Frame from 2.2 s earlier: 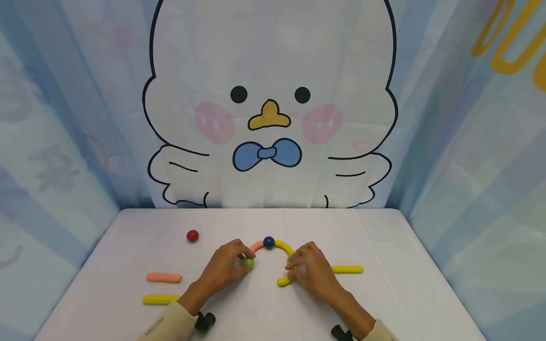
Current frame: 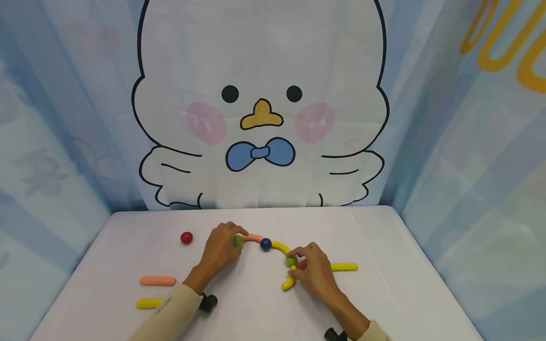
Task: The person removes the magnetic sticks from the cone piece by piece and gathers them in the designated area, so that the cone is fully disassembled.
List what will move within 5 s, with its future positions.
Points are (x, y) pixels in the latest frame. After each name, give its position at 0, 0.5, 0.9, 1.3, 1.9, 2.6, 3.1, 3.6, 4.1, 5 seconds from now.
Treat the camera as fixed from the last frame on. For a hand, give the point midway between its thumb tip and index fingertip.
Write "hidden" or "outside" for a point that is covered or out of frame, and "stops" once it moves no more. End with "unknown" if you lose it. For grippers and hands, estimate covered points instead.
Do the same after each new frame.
green magnetic ball: (238, 241) (236, 241) (236, 241) (236, 241) (236, 241) (236, 239) (237, 237) (238, 233) (244, 229) (254, 225)
curved pink magnetic stick: (253, 238) (249, 236) (249, 236) (249, 236) (249, 236) (251, 235) (251, 234) (252, 232) (259, 229) (267, 226)
dark blue magnetic ball: (266, 244) hidden hidden hidden hidden hidden hidden (266, 238) (270, 238) (276, 238)
green magnetic ball: (291, 260) (291, 259) (291, 260) (290, 260) (289, 260) (289, 261) (285, 264) (277, 264) (275, 265) (273, 265)
curved yellow magnetic stick: (291, 279) (291, 279) (291, 279) (289, 279) (305, 283) (329, 283) (329, 284) (328, 285) (328, 291) hidden
left hand: (248, 240) (283, 254) (291, 255) (290, 255) (289, 255) (293, 259) (290, 262) (285, 263) (281, 263) (279, 265)
right hand: (289, 263) (294, 266) (294, 271) (292, 270) (304, 274) (328, 275) (327, 277) (325, 270) (315, 263) (282, 249)

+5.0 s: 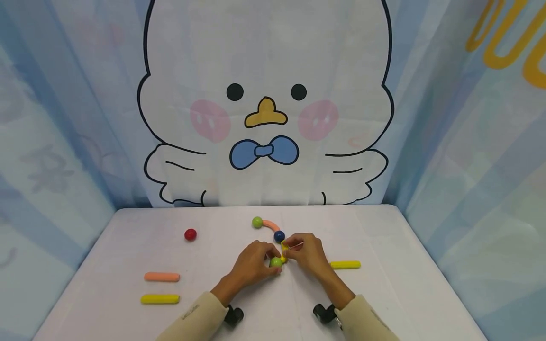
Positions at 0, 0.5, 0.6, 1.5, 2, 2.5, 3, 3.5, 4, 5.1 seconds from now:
green magnetic ball: (276, 263) (273, 263) (271, 264) (234, 246) (207, 231) (181, 225) (173, 233) stops
left hand: (282, 263) (278, 263) (276, 264) (240, 245) (212, 230) (188, 225) (178, 232) (180, 234) (181, 234) (243, 233)

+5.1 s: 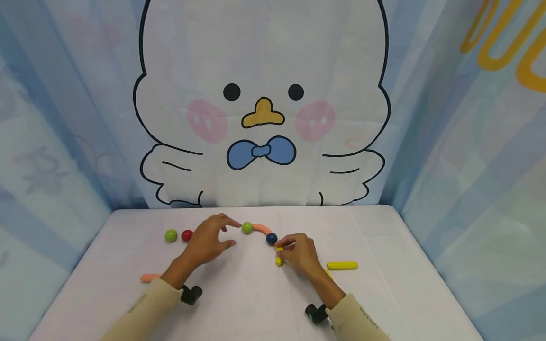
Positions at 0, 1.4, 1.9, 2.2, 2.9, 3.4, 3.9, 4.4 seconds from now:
green magnetic ball: (247, 227) hidden hidden (249, 224) (253, 222) (254, 222) (259, 223) (261, 224)
dark blue magnetic ball: (271, 239) (266, 243) (266, 245) (265, 245) (263, 245) (259, 245) stops
curved yellow magnetic stick: (280, 255) (281, 261) (302, 261) (308, 266) (317, 279) (316, 280) (317, 287) (317, 287)
left hand: (240, 234) (268, 241) (271, 244) (271, 244) (269, 242) (265, 242) (264, 245) (264, 248)
right hand: (278, 248) (278, 252) (298, 252) (305, 257) (313, 269) (311, 268) (295, 252) (277, 238)

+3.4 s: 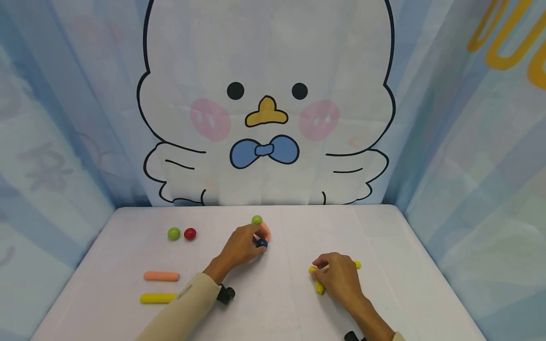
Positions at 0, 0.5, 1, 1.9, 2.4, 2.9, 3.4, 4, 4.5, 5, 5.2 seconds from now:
green magnetic ball: (257, 221) (262, 222) (264, 223) (267, 225) (267, 226) (267, 226) (267, 225) (266, 226) stops
curved pink magnetic stick: (267, 231) (269, 234) (269, 236) (271, 240) stops
dark blue magnetic ball: (262, 244) (260, 245) (260, 247) (261, 249) (256, 251) (235, 245) (198, 244) (170, 247) stops
left hand: (268, 241) (267, 244) (266, 247) (266, 250) (260, 251) (241, 245) (204, 243) (175, 246) (173, 249) (177, 243) (191, 238)
right hand: (313, 268) (298, 252) (279, 238) (271, 233) stops

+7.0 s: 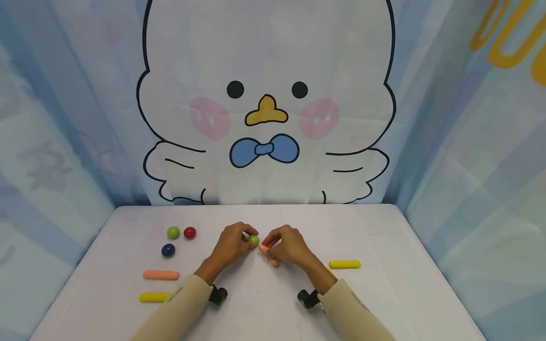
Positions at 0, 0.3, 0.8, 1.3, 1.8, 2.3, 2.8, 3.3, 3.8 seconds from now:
green magnetic ball: (253, 241) (253, 241) (254, 241) (255, 241) (255, 242) (244, 246) (215, 244) (192, 245) (192, 247)
curved pink magnetic stick: (269, 255) (280, 254) (297, 266) (303, 280) stops
left hand: (258, 239) (258, 239) (259, 239) (259, 239) (259, 241) (249, 244) (219, 243) (198, 244) (198, 247)
right hand: (265, 249) (276, 248) (293, 259) (298, 270) stops

